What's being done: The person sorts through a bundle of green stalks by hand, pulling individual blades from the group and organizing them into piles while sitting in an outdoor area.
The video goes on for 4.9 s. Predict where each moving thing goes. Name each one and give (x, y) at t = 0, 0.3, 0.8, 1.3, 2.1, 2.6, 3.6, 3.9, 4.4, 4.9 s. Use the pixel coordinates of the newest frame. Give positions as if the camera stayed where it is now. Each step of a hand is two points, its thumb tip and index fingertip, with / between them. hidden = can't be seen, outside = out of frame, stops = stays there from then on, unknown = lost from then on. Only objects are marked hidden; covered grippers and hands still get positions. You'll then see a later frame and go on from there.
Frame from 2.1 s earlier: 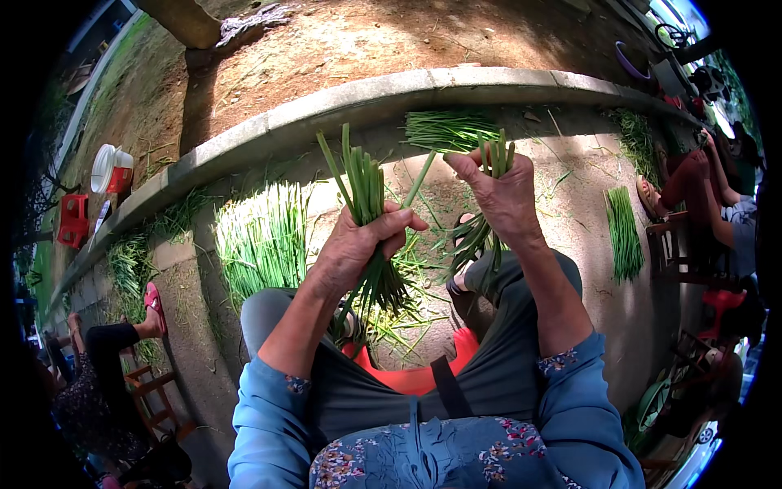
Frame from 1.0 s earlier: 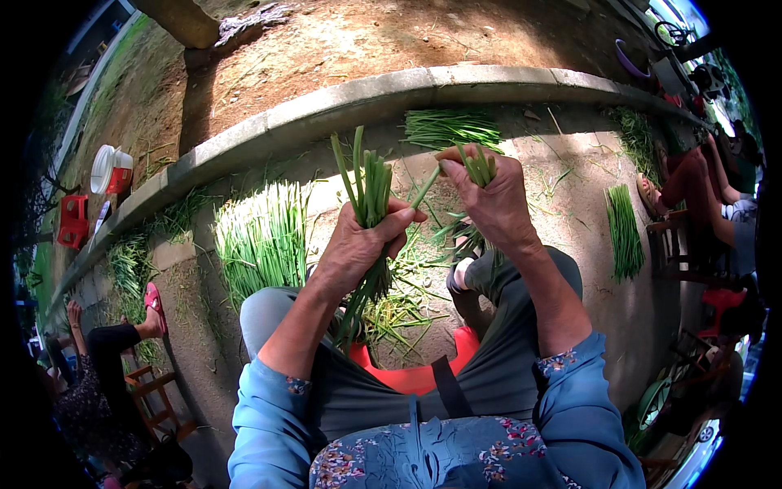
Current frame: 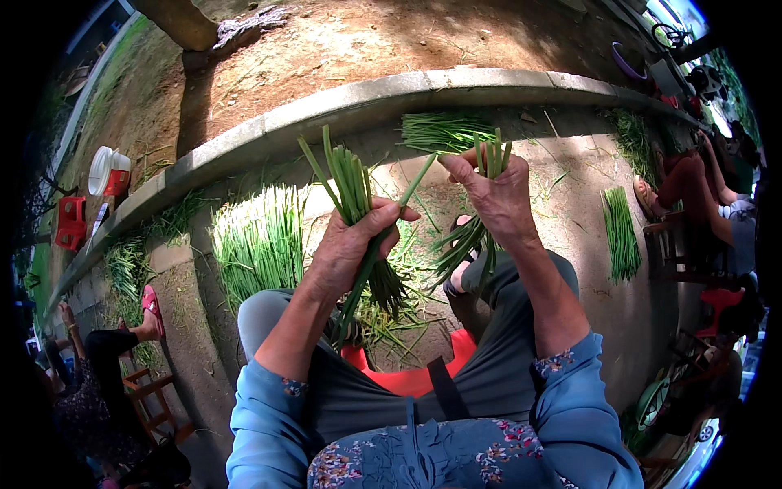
small bundle of green stalks: (485, 198) (479, 195) (482, 199) (480, 206) (469, 195) (463, 197) (454, 204) (457, 207) (469, 209) (455, 199)
left hand: (394, 206)/(409, 219) (401, 207)/(416, 219) (392, 203)/(413, 216) (404, 206)/(414, 219) (408, 213)/(414, 210) (406, 217)/(408, 207) (402, 212)/(408, 206) (396, 205)/(402, 203) (398, 215)/(396, 216) (399, 214)/(402, 208)
right hand: (451, 162)/(455, 170) (443, 163)/(438, 164) (438, 166)/(446, 176) (446, 162)/(444, 178) (432, 184)/(443, 133) (424, 190)/(424, 165) (426, 194)/(421, 168) (428, 192)/(420, 168) (426, 206)/(418, 192) (440, 175)/(442, 167)

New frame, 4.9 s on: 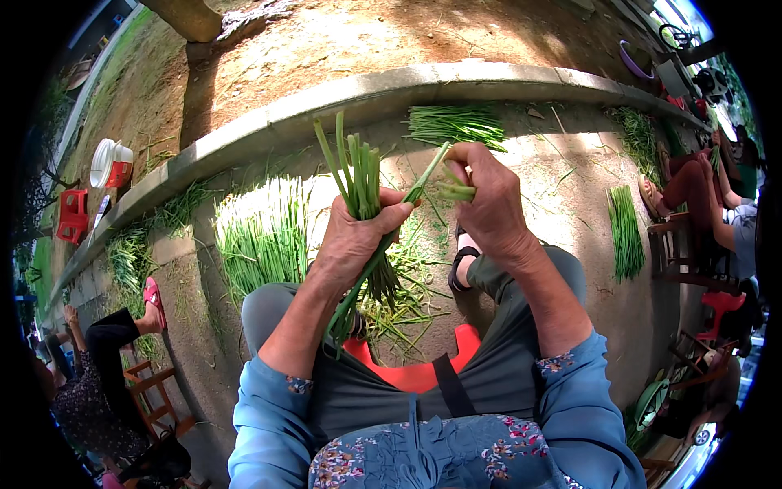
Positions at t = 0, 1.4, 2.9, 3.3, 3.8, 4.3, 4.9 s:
bundle of green stalks: (365, 216) (362, 212) (377, 217) (375, 218) (367, 214) (370, 214) (382, 218)
small bundle of green stalks: (466, 193) (489, 188) (482, 187) (475, 191) (499, 185) (483, 192) (466, 201)
single green stalk: (393, 225) (393, 214) (410, 224) (406, 223) (398, 218) (403, 216) (414, 228)
left hand: (408, 207)/(412, 201) (391, 190)/(407, 201) (428, 212)/(425, 217) (426, 211)/(421, 218) (407, 200)/(414, 212) (404, 197)/(418, 209) (423, 205)/(428, 219)
right hand: (451, 168)/(454, 160) (446, 158)/(449, 165) (440, 155)/(441, 167) (433, 164)/(441, 166) (455, 144)/(460, 163) (450, 148)/(442, 148) (435, 157)/(410, 155)

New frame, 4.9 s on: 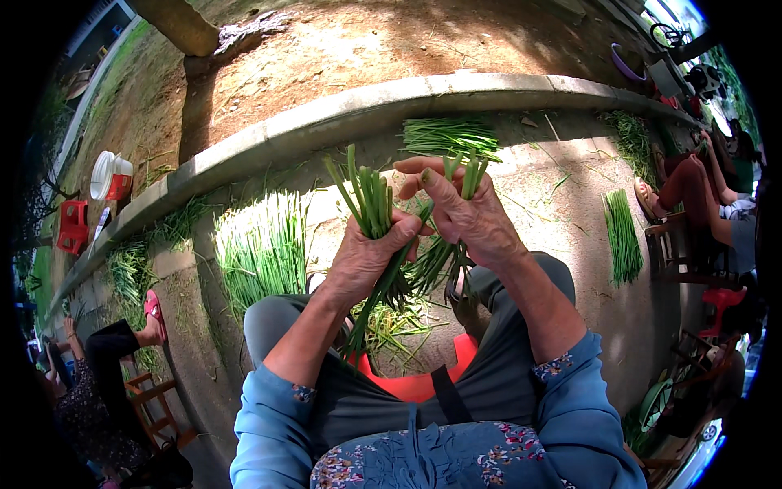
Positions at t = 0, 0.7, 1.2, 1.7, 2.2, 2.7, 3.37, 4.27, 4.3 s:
bundle of green stalks: (376, 232) (365, 224) (384, 232) (377, 232) (333, 217) (366, 234) (361, 232) stops
small bundle of green stalks: (457, 214) (476, 205) (463, 217) (465, 221) (500, 202) (473, 215) (454, 224) stops
single green stalk: (407, 241) (438, 228) hidden hidden hidden hidden hidden hidden hidden
single green stalk: hidden hidden hidden (405, 226) (430, 227) (405, 241) (396, 235) stops
left hand: (415, 218)/(421, 232) (396, 202)/(405, 220) (418, 220)/(424, 236) (408, 210)/(426, 229) (360, 194)/(372, 212) (412, 228)/(416, 227) (408, 221)/(406, 222) (406, 223)/(399, 223) (406, 223)/(399, 223)
right hand: (425, 172)/(402, 171) (479, 141)/(452, 181) (415, 199)/(416, 203) (420, 194)/(417, 199) (471, 154)/(465, 166) (432, 179)/(427, 183) (420, 195)/(416, 208) (413, 200)/(406, 204) (413, 200)/(407, 204)

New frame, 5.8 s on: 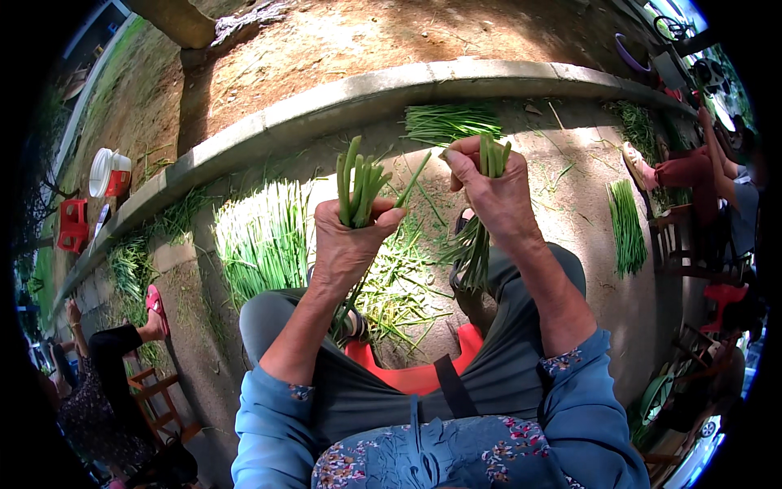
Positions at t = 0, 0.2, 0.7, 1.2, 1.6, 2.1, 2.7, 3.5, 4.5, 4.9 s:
small bundle of green stalks: (486, 199) (494, 197) (455, 218) (452, 218) (451, 215) (452, 217) (454, 217) (468, 204) (458, 217) (456, 218)
left hand: (401, 213)/(394, 211) (401, 211)/(397, 207) (402, 205)/(403, 208) (402, 203)/(404, 209) (402, 202)/(404, 208) (405, 204)/(405, 208) stops
right hand: (451, 155)/(447, 161) (464, 146)/(457, 159) (410, 192)/(400, 183) (411, 187)/(400, 187) (412, 181)/(397, 183) (414, 182)/(401, 187) (419, 179)/(406, 192) (432, 172)/(439, 181) (415, 185)/(404, 181) (416, 188)/(405, 187)

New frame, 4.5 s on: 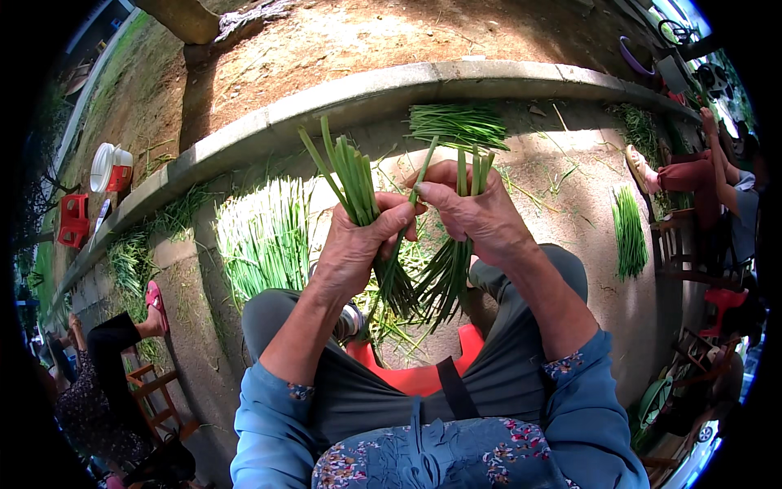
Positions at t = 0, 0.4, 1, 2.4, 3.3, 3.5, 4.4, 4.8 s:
bundle of green stalks: (365, 222) (367, 223) (369, 224) (363, 221) (378, 226) (378, 227) (384, 214) (389, 222)
small bundle of green stalks: (464, 218) (462, 219) (463, 213) (489, 196) (480, 202) (472, 185) (472, 202) (478, 191)
single green stalk: (403, 226) (403, 227) (404, 226) (402, 229) (412, 227) (410, 229) (434, 211) hidden
left hand: (409, 207)/(417, 210) (411, 209)/(416, 211) (415, 207)/(419, 210) (404, 205)/(421, 210) (422, 215)/(429, 223) (422, 218)/(426, 226) (424, 197)/(426, 202) (425, 213)/(435, 220)
right hand: (423, 185)/(410, 180) (423, 188)/(411, 187) (431, 176)/(414, 188) (466, 162)/(450, 156) (451, 155)/(451, 183) (454, 164)/(465, 169) (456, 145)/(434, 180) (480, 135)/(464, 182)

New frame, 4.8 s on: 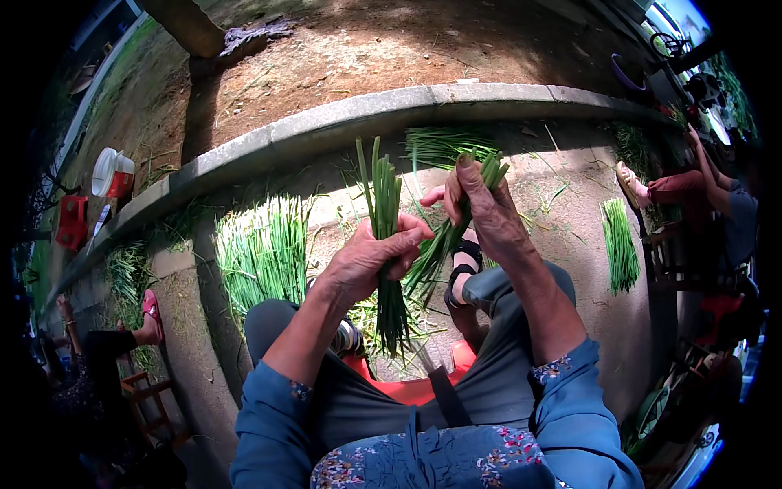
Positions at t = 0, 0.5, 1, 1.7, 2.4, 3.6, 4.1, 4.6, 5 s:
bundle of green stalks: (385, 237) (391, 243) (384, 239) (356, 227) (367, 234) stops
small bundle of green stalks: (467, 208) (458, 224) (462, 227) (480, 212) (461, 226) (464, 225) (467, 224) (480, 217) (475, 217)
single green stalk: hidden hidden (408, 229) (421, 238) (404, 238) (401, 245) (401, 247) (397, 245) (396, 243)
left hand: (419, 228)/(427, 236) (426, 236)/(425, 246) (412, 220)/(420, 239) (386, 205)/(395, 226) (406, 221)/(407, 223) (407, 223)/(420, 230) (412, 226)/(421, 230) (402, 222)/(419, 233) (397, 218)/(417, 229)
right hand: (469, 156)/(455, 200) (414, 214)/(414, 212) (421, 205)/(424, 206) (446, 174)/(444, 188) (422, 202)/(418, 196) (431, 194)/(427, 207) (438, 189)/(432, 206) (459, 179)/(446, 190) (445, 181)/(438, 182)

